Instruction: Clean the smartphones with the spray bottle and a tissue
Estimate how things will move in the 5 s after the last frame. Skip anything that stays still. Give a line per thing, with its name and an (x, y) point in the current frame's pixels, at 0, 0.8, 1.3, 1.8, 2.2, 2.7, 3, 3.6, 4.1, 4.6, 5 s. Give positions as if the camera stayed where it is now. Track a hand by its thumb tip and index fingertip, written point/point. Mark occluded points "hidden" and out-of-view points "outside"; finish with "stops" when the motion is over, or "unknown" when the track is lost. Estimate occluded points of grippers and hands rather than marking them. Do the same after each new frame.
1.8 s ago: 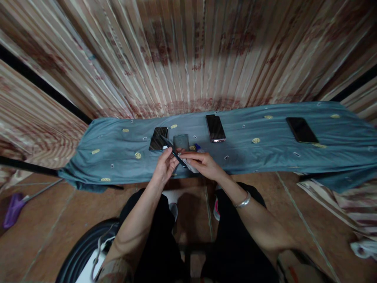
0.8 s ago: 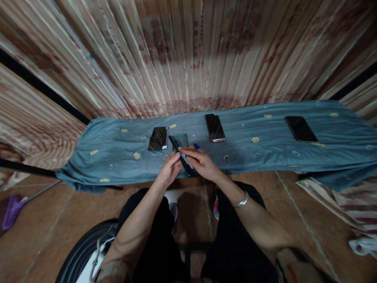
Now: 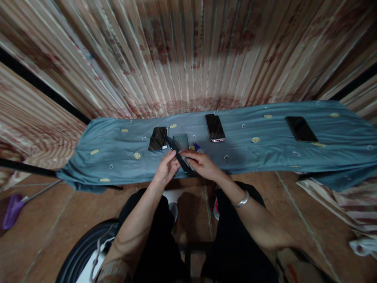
black smartphone with blue edges: (178, 154) (175, 152) (176, 152) (183, 155) (183, 156) (187, 160) (189, 162) (193, 166) (186, 158) (176, 152) (177, 152)
small white tissue: (188, 162) hidden hidden (190, 163) (190, 163) (188, 155) (190, 150) (189, 151) (188, 151) (186, 161) (187, 162)
left hand: (177, 151)/(179, 150) (176, 147)/(179, 152) (182, 151)/(179, 152) (187, 157)/(185, 150) (189, 158)/(182, 151) (193, 166)/(187, 151) (196, 170)/(191, 152) (198, 175)/(193, 153) (191, 162)/(188, 149) (179, 152)/(180, 149) (178, 151)/(180, 148)
right hand: (187, 161)/(177, 154) (181, 166)/(175, 157) (185, 163)/(176, 155) (190, 158)/(179, 151) (189, 159)/(178, 155) (192, 156)/(181, 147) (192, 152)/(183, 143) (197, 150)/(186, 144) (190, 154)/(181, 143) (188, 160)/(175, 154) (189, 160)/(176, 155)

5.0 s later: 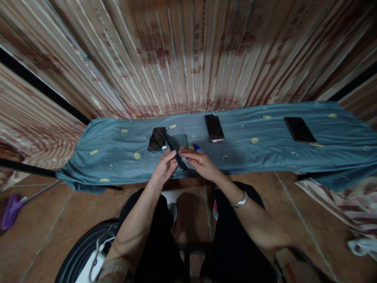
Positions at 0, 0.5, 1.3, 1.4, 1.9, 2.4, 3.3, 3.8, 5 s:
black smartphone with blue edges: (176, 153) (184, 157) (179, 153) (178, 152) (178, 152) (179, 150) (185, 145) (189, 143) (184, 141)
small white tissue: (186, 162) (187, 160) (187, 158) (188, 159) (191, 164) (190, 159) (199, 155) hidden (196, 156)
left hand: (177, 151)/(180, 148) (187, 159)/(187, 149) (180, 154)/(182, 148) (180, 152)/(181, 147) (179, 149)/(176, 147) (182, 149)/(177, 148) (184, 140)/(184, 144) (191, 139)/(189, 143) (189, 137)/(180, 137)
right hand: (189, 160)/(176, 155) (190, 157)/(179, 147) (189, 157)/(178, 151) (190, 158)/(178, 152) (189, 160)/(179, 155) (185, 163)/(178, 152) (196, 157)/(190, 148) (200, 157)/(198, 153) (199, 154)/(193, 151)

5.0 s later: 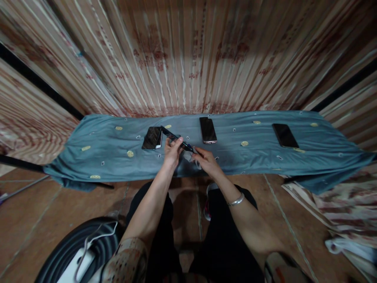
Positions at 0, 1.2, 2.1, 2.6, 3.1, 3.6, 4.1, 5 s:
black smartphone with blue edges: (178, 141) (166, 145) (152, 145) (154, 145) (156, 146) (157, 147) (167, 150) (177, 159)
small white tissue: (189, 156) hidden (170, 162) (171, 162) (176, 156) (169, 152) (176, 144) (177, 138)
left hand: (183, 137)/(174, 137) (162, 139)/(159, 142) (144, 142)/(147, 145) unknown
right hand: (192, 155)/(186, 151) (179, 156)/(172, 146) (164, 152)/(162, 150) (166, 150)/(169, 153) (174, 149)/(170, 146) (170, 154)/(165, 148) (177, 144)/(173, 140) (180, 140)/(173, 131)

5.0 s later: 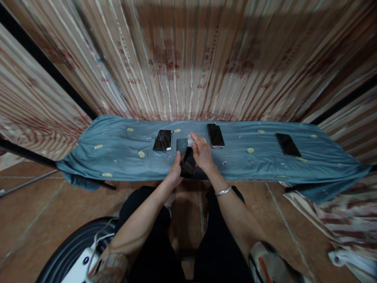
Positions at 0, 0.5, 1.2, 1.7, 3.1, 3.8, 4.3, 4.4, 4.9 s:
black smartphone with blue edges: (189, 160) (183, 156) (173, 147) (175, 146) (187, 156) (176, 149) (174, 147) (174, 147) (178, 148)
small white tissue: (191, 141) (180, 152) (171, 164) (173, 164) (191, 146) (179, 156) (178, 161) (180, 161) (188, 156)
left hand: (180, 152)/(194, 150) (172, 148)/(188, 147) (159, 145)/(178, 144) (159, 144)/(177, 141) (176, 149)/(192, 147) (162, 145)/(178, 146) (158, 142)/(174, 141) (157, 142)/(173, 141) (163, 144)/(179, 145)
right hand: (194, 143)/(187, 134) (185, 155)/(175, 149) (176, 168)/(165, 166) (179, 168)/(168, 166) (196, 150)/(188, 141) (185, 163)/(174, 155) (183, 167)/(172, 162) (185, 166)/(174, 160) (193, 161)/(183, 152)

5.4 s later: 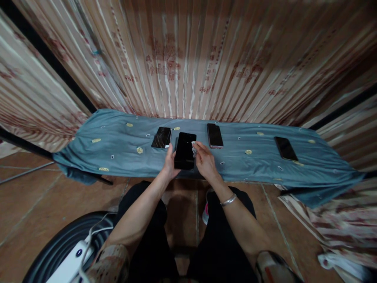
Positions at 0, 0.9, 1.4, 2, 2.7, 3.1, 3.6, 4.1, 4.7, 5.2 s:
black smartphone with blue edges: (185, 151) (190, 158) (188, 158) (182, 146) (177, 144) (179, 145) (182, 147) (186, 151) (189, 155) (189, 159)
small white tissue: (194, 147) (197, 145) (188, 147) (178, 160) (184, 159) (185, 156) (188, 155) (192, 151) (197, 148) (194, 146)
left hand: (171, 144)/(187, 145) (182, 148)/(194, 149) (182, 148)/(192, 145) (168, 141)/(184, 142) (159, 139)/(180, 136) (160, 139)/(180, 139) (164, 140)/(184, 140) (170, 141)/(188, 144) (176, 145)/(192, 146) (180, 147)/(194, 147)
right hand: (199, 153)/(190, 144) (200, 148)/(193, 140) (191, 153)/(183, 146) (183, 163)/(173, 161) (188, 162)/(179, 163) (191, 161)/(182, 162) (193, 159)/(184, 158) (196, 156)/(187, 153) (200, 154)/(192, 146) (199, 154)/(189, 144)

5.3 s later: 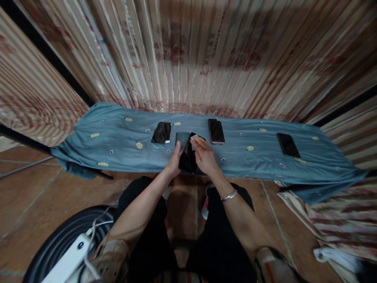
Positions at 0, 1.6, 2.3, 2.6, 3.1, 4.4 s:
black smartphone with blue edges: (189, 155) (188, 146) (190, 155) (188, 155) (185, 148) (185, 139)
small white tissue: (193, 143) (181, 149) (191, 142) (194, 142) (187, 145) (191, 154)
left hand: (179, 142)/(193, 140) (175, 139)/(188, 140) (182, 142)/(192, 141) (180, 141)/(193, 142) (174, 138)/(189, 139) (170, 133)/(187, 133)
right hand: (197, 151)/(187, 141) (188, 158)/(176, 149) (196, 150)/(187, 140) (199, 150)/(190, 138) (191, 155)/(182, 144) (195, 159)/(186, 156)

